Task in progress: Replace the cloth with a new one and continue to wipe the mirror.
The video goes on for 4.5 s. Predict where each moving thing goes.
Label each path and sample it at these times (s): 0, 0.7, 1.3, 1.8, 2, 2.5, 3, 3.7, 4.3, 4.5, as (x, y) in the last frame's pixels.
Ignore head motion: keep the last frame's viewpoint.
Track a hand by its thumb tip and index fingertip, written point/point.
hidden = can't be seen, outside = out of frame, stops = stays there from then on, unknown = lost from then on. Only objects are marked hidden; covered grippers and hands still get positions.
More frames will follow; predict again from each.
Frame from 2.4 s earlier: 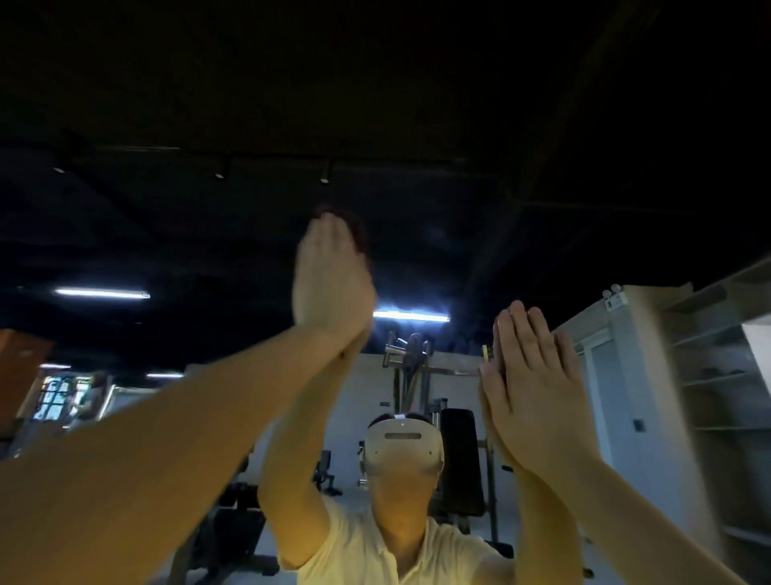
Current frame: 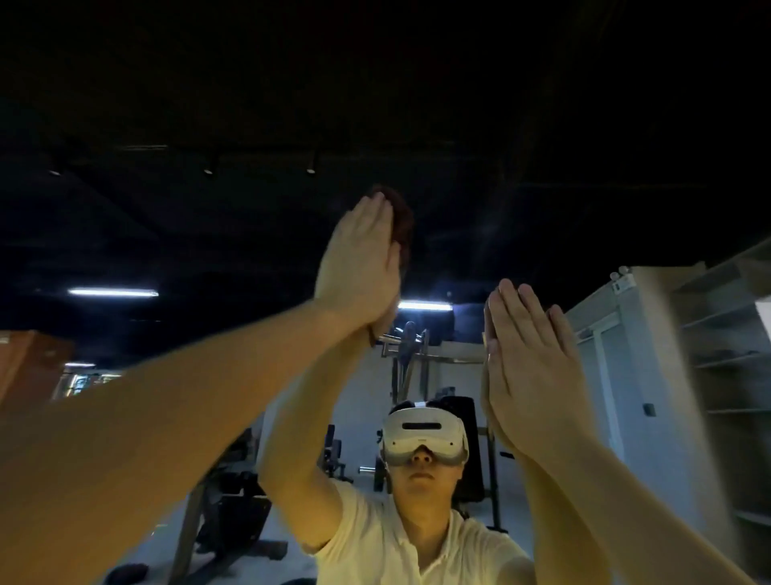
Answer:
dark red cloth: (390, 229) (379, 238) (303, 211) (435, 367) (394, 444) (352, 338) (261, 446) (326, 531) outside outside
left hand: (392, 246)/(388, 200) (387, 261)/(377, 215) (310, 220)/(295, 186) (423, 416)/(434, 354) (381, 499)/(391, 427) (372, 353)/(338, 308) (270, 475)/(248, 408) outside/(312, 506) outside outside
right hand: (492, 341)/(499, 294) (496, 343)/(505, 299) (495, 342)/(501, 298) (492, 385)/(500, 308) (513, 483)/(521, 390) (512, 557)/(537, 443) outside/(527, 484) outside outside outside

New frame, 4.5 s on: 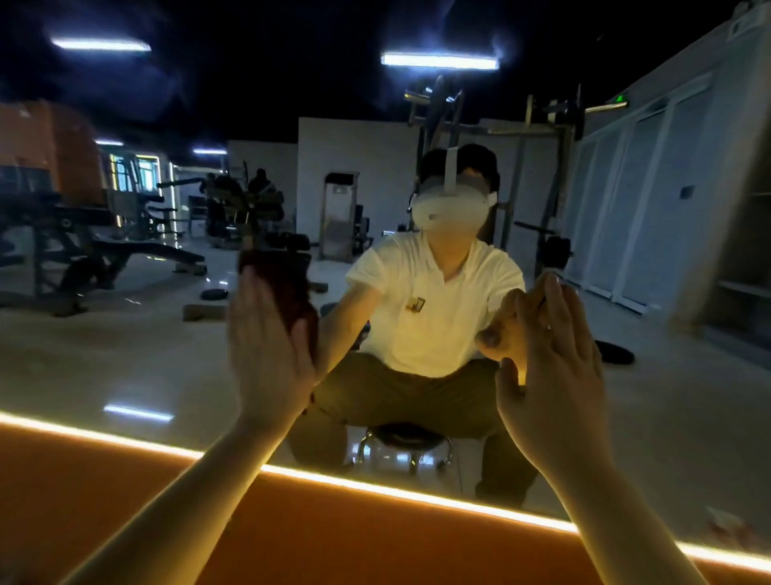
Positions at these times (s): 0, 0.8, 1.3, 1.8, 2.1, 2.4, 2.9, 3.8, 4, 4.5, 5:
dark red cloth: (284, 296) (340, 377) (489, 441) (462, 338) (525, 434) (534, 247) (563, 164) (600, 82) outside outside outside
left hand: (294, 315)/(257, 279) (335, 412)/(331, 366) (485, 483)/(505, 441) (448, 373)/(463, 327) (516, 470)/(552, 439) (502, 272)/(546, 220) (505, 195)/(565, 138) (597, 54)/(627, 19) outside (593, 41)/outside (625, 38)/outside
right hand: (506, 363)/(526, 295) (517, 370)/(520, 311) (607, 387)/(598, 336) (626, 367)/(609, 331) (612, 374)/(607, 333) (641, 355)/(622, 319) (653, 223)/(643, 186) (702, 57)/(701, 15) outside outside (764, 3)/outside

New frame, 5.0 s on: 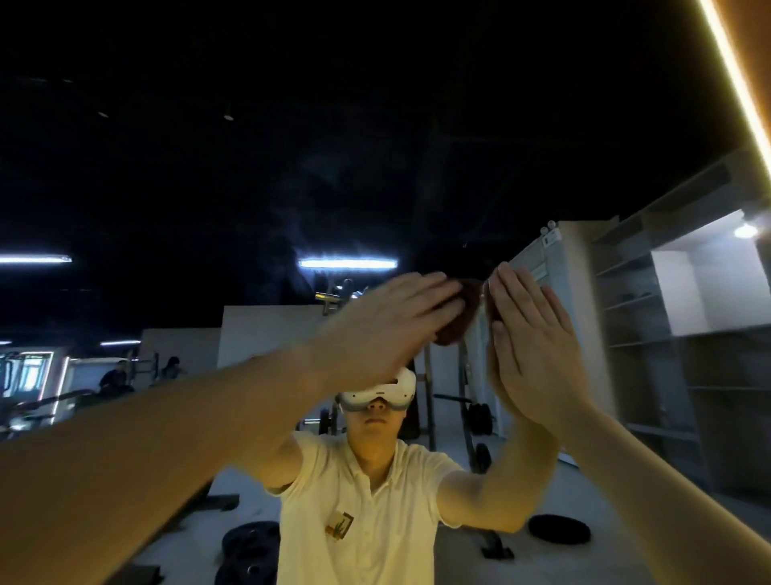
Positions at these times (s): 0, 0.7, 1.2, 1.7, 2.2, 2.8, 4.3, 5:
dark red cloth: (451, 310) (349, 271) (383, 340) (325, 161) (271, 178) (520, 324) (556, 273) (531, 299)
left hand: (422, 339)/(455, 295) (322, 309)/(340, 254) (351, 382)/(386, 330) (339, 183)/(313, 138) (278, 194)/(252, 158) (480, 356)/(517, 307) (539, 302)/(551, 251) (502, 319)/(532, 277)
right hand: (501, 321)/(501, 278) (483, 326)/(501, 281) (479, 326)/(500, 278) (487, 338)/(500, 275) (502, 331)/(499, 290) (602, 325)/(604, 282) (607, 344)/(609, 294) (607, 347)/(607, 294)

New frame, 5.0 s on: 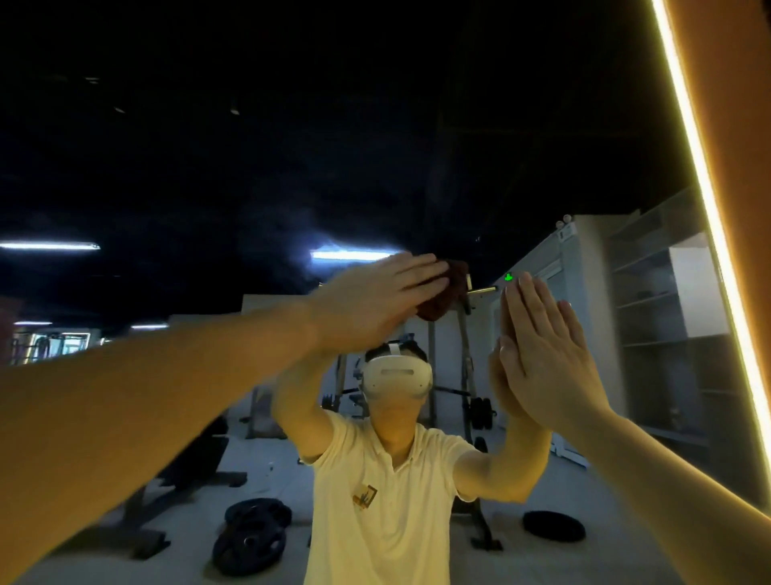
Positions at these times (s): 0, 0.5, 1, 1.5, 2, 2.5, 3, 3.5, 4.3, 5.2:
dark red cloth: (436, 291) (379, 284) (275, 303) (484, 427) (323, 478) outside outside outside outside outside
left hand: (409, 309)/(438, 270) (392, 318)/(375, 261) (281, 330)/(261, 289) (488, 470)/(490, 408) (341, 508)/(313, 460) outside outside outside outside outside
right hand: (507, 338)/(516, 288) (506, 338)/(515, 285) (496, 388)/(509, 320) (525, 496)/(528, 424) outside/(525, 550) outside outside outside outside outside

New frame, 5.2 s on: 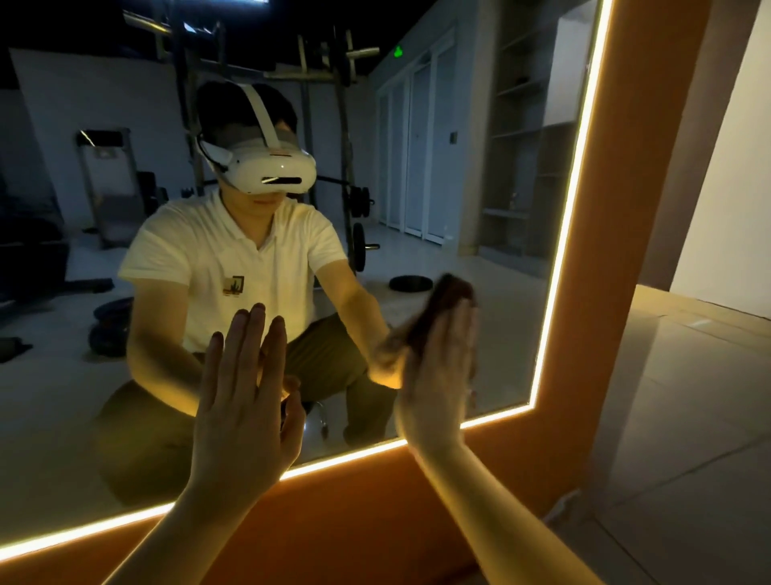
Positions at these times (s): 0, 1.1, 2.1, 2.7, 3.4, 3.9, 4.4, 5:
dark red cloth: (438, 314) (456, 264) (319, 185) (331, 83) (315, 1) outside outside outside
left hand: (293, 385)/(272, 322) (296, 389)/(274, 323) (253, 214)/(221, 123) (277, 107)/outside (246, 71)/outside (205, 35)/outside outside outside
right hand: (418, 349)/(451, 306) (456, 288)/(479, 242) (294, 213)/(272, 144) (321, 139)/(323, 54) (327, 47)/outside outside outside outside

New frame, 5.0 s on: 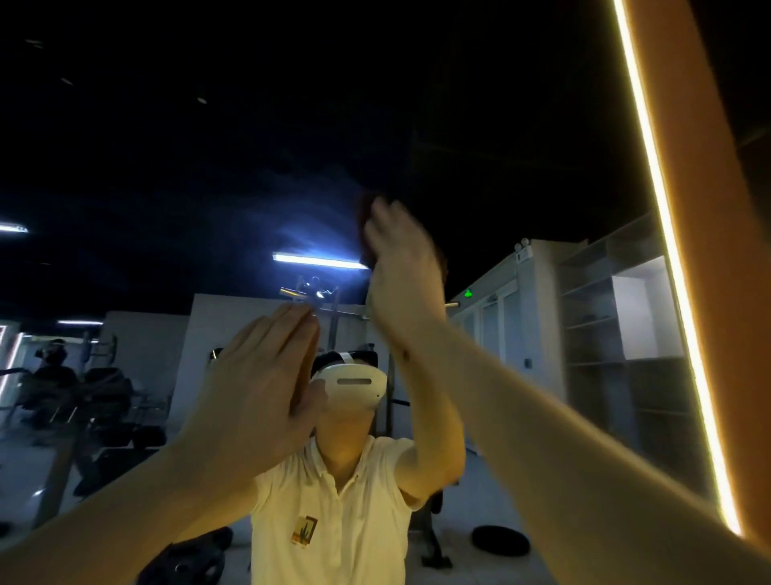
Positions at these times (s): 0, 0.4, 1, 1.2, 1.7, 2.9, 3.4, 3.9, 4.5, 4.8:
dark red cloth: (379, 235) (407, 186) (359, 196) (265, 328) (230, 311) (372, 303) (591, 246) (555, 249) (581, 331) (617, 347)
left hand: (321, 380)/(304, 320) (310, 384)/(265, 307) (262, 376)/(237, 311) (222, 344)/(209, 293) (184, 329)/(176, 279) (351, 329)/(331, 281) (421, 353)/(373, 283) (426, 353)/(378, 281) (514, 407)/(477, 334) (526, 420)/(478, 331)
right hand: (385, 263)/(375, 215) (411, 213)/(407, 158) (360, 220)/(348, 166) (295, 363)/(250, 338) (248, 337)/(206, 313) (376, 335)/(355, 282) (561, 254)/(588, 214) (565, 266)/(563, 221) (594, 353)/(589, 309) (614, 373)/(625, 327)

